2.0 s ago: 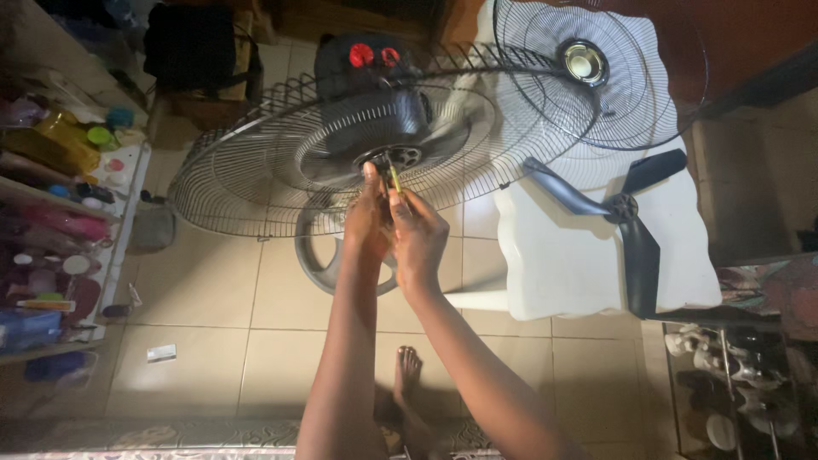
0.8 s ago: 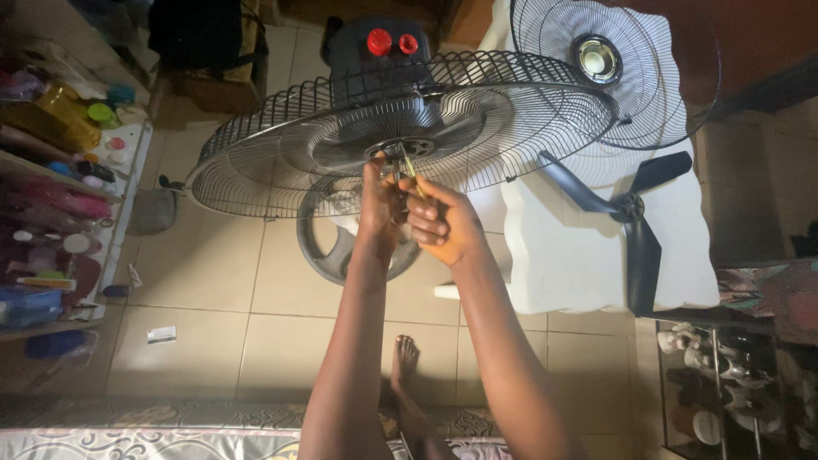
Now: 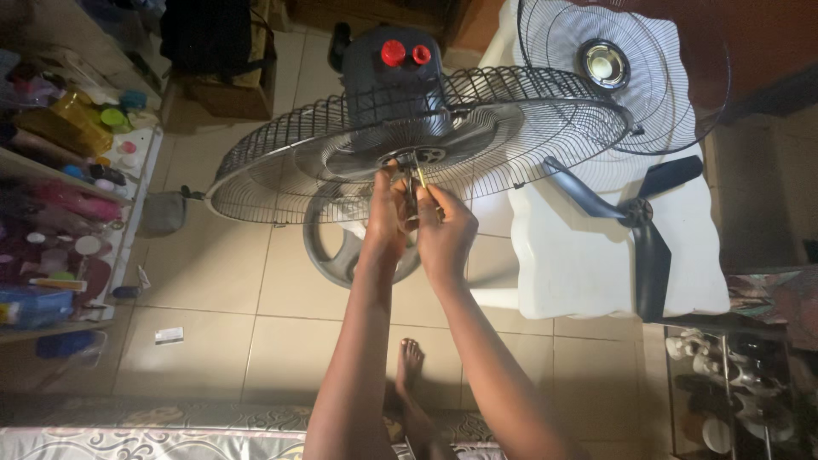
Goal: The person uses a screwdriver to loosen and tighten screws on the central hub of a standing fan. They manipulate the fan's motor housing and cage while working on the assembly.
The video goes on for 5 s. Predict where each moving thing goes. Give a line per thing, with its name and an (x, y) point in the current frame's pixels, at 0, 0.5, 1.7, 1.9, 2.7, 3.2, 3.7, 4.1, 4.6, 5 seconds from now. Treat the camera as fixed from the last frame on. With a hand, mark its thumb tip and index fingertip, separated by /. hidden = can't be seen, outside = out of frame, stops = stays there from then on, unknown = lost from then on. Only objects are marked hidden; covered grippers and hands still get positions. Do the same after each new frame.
yellow screwdriver: (422, 180) (420, 196) (425, 194) (453, 200) (432, 165) (431, 167) (433, 172) (478, 219) (485, 239) (602, 263)
left hand: (376, 172)/(396, 163) (379, 169)/(412, 186) (412, 164)/(409, 168) (400, 168)/(405, 171) (389, 179)/(398, 177) (391, 180)/(400, 179) (387, 182)/(395, 180) (386, 192)/(390, 194) (390, 176)/(401, 179) (394, 180)/(404, 182)
right hand: (422, 186)/(424, 182) (426, 189)/(409, 195) (423, 207)/(428, 195) (429, 205)/(429, 199) (409, 167)/(419, 167) (409, 169)/(419, 166) (416, 175)/(429, 178) (455, 228)/(464, 231) (464, 249)/(470, 252) (587, 266)/(587, 268)

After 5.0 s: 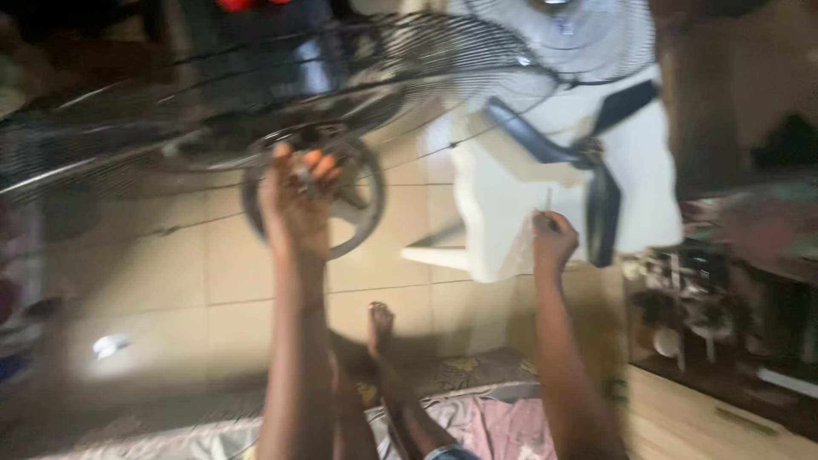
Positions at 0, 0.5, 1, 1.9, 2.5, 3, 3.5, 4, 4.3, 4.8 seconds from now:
yellow screwdriver: (548, 208) (549, 205) (624, 201) (644, 160) (657, 133) (619, 168) (626, 181) stops
black three-blade fan propeller: (588, 153) (588, 153) (588, 153) (588, 153) (595, 124) stops
left hand: (274, 157)/(293, 156) (273, 164)/(292, 171) (353, 300)/(366, 295) (535, 207)/(528, 204) (556, 164)/(553, 161) (458, 242)/(460, 236) (282, 244)/(295, 235) (280, 176)/(274, 169) (264, 184)/(261, 172) (164, 220)/(14, 321)
right hand: (535, 212)/(536, 213) (537, 210)/(543, 208) (613, 203)/(610, 205) (530, 10)/(530, 2) (660, 127)/(650, 132) (608, 172)/(609, 161) (520, 185)/(512, 194) (322, 150)/(296, 167) (314, 147)/(287, 160) (308, 141)/(284, 144)

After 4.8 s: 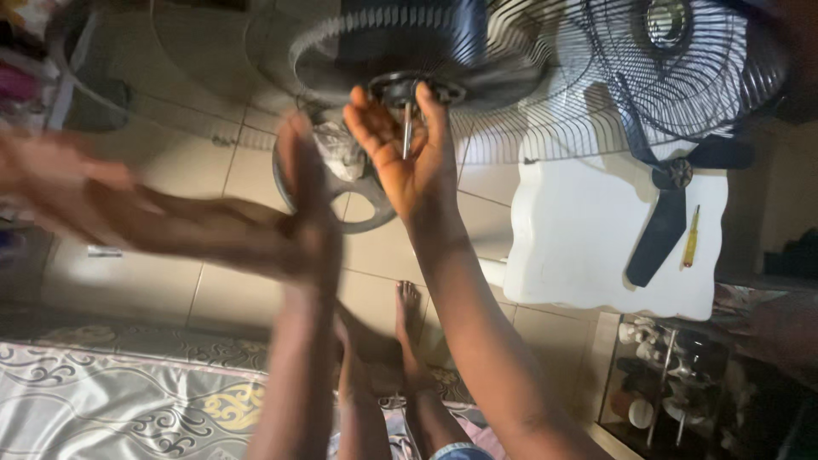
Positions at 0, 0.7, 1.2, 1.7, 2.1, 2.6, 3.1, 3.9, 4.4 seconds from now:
black plastic lock nut: (403, 89) (413, 95) (413, 105) (410, 102) stops
left hand: (280, 112)/(95, 162) (123, 18)/outside (106, 44)/(89, 12) (164, 136)/(134, 123) (376, 132)/(372, 113) (381, 124)/(379, 108) (401, 137)/(365, 120) (397, 145)/(390, 138) (401, 155)/(393, 142)
right hand: (428, 90)/(391, 88) (446, 99)/(408, 98) (429, 122)/(442, 116) (411, 107)/(427, 105) (447, 117)/(403, 117) (426, 135)/(444, 123) (440, 115)/(406, 121) (409, 104)/(432, 102) (418, 99)/(426, 107)

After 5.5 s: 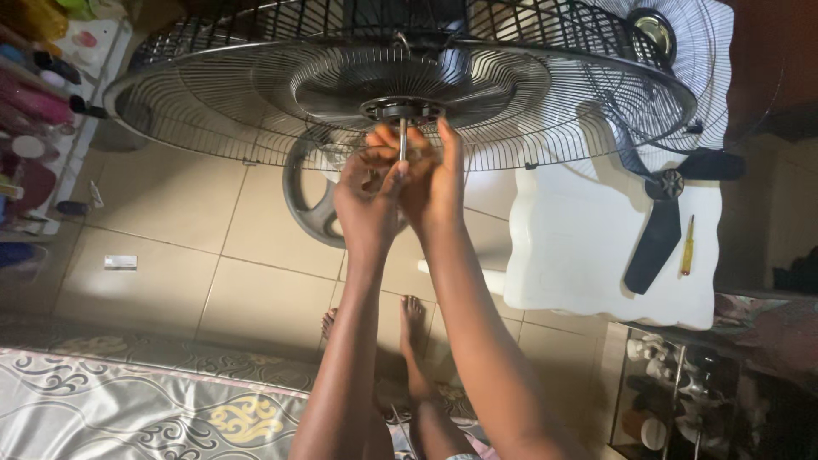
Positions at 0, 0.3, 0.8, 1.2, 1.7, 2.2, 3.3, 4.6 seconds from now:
black plastic lock nut: (403, 112) (404, 116) (403, 121) (403, 125) (402, 125) (402, 124) (403, 131) (404, 132)
left hand: (405, 168)/(392, 160) (404, 170)/(393, 164) (400, 179)/(381, 142) (401, 181)/(386, 131) (381, 169)/(375, 123) (385, 170)/(367, 127) (400, 169)/(371, 129) (385, 166)/(377, 138)
right hand: (442, 129)/(409, 137) (409, 131)/(428, 135) (435, 128)/(435, 130) (450, 153)/(459, 140) (443, 153)/(444, 142) (438, 152)/(437, 141) (432, 162)/(432, 144) (448, 165)/(453, 145)

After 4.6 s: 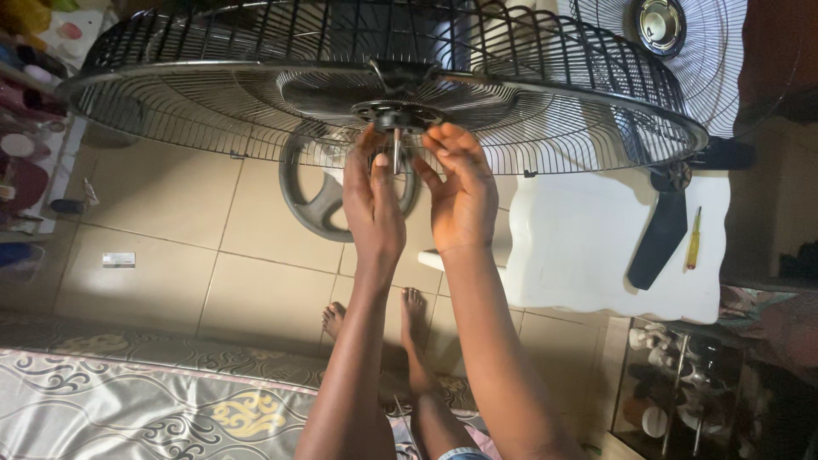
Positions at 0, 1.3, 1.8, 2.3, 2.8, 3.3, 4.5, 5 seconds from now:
black plastic lock nut: (397, 120) (397, 124) (396, 124) (392, 139) (404, 159) (446, 277) (582, 200) (669, 58)
left hand: (377, 158)/(369, 126) (372, 137)/(382, 136) (377, 173)/(369, 129) (367, 174)/(358, 126) (372, 180)/(375, 152) (383, 302)/(376, 287) (425, 305)/(423, 294) (424, 292)/(423, 281)
right hand: (445, 155)/(451, 133) (433, 139)/(416, 132) (445, 150)/(441, 132) (449, 145)/(438, 132) (438, 155)/(427, 138) (462, 287)/(453, 253) (567, 201)/(598, 184) (657, 56)/(685, 36)

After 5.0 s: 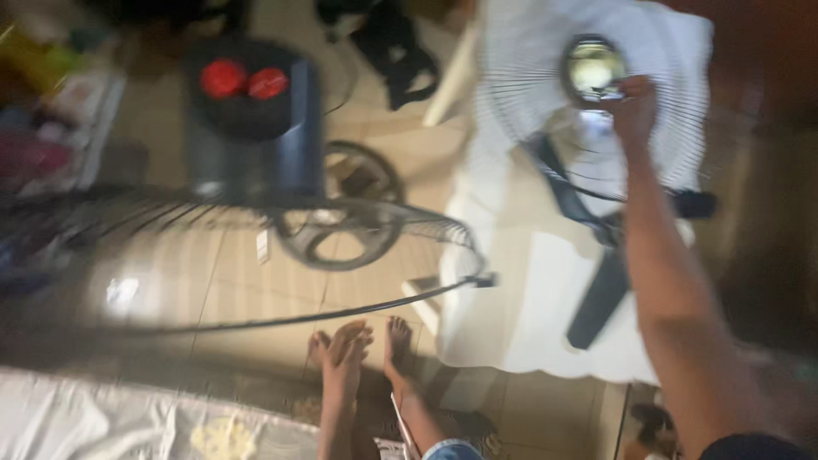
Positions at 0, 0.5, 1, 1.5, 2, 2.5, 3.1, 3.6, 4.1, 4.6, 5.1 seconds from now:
black rear fan grille: (230, 256) (230, 256) (230, 256) (230, 256) (259, 216) (250, 234) (249, 335) (398, 397) (743, 123) (651, 48) (612, 66)
black plastic lock nut: (606, 95) (587, 74) (587, 74) (587, 74) (587, 74) (587, 74) (587, 74) (587, 74) hidden hidden hidden
left hand: (360, 343)/(362, 330) (326, 328)/(329, 315) (250, 234)/(268, 227) (271, 233)/(282, 222) (274, 239)/(288, 229) (282, 234)/(291, 227) (300, 353)/(280, 325) (439, 429)/(387, 361) (536, 234)/(492, 150) (496, 115)/(492, 55) (539, 207)/(557, 186)
right hand: (593, 94)/(618, 74) (605, 87)/(613, 82) (347, 292)/(344, 282) (287, 245)/(296, 211) (485, 243)/(534, 217) (476, 242)/(480, 239) (479, 336)/(481, 332) (581, 406)/(562, 383) (651, 329)/(681, 300) (603, 205)/(620, 201) (569, 205)/(593, 204)

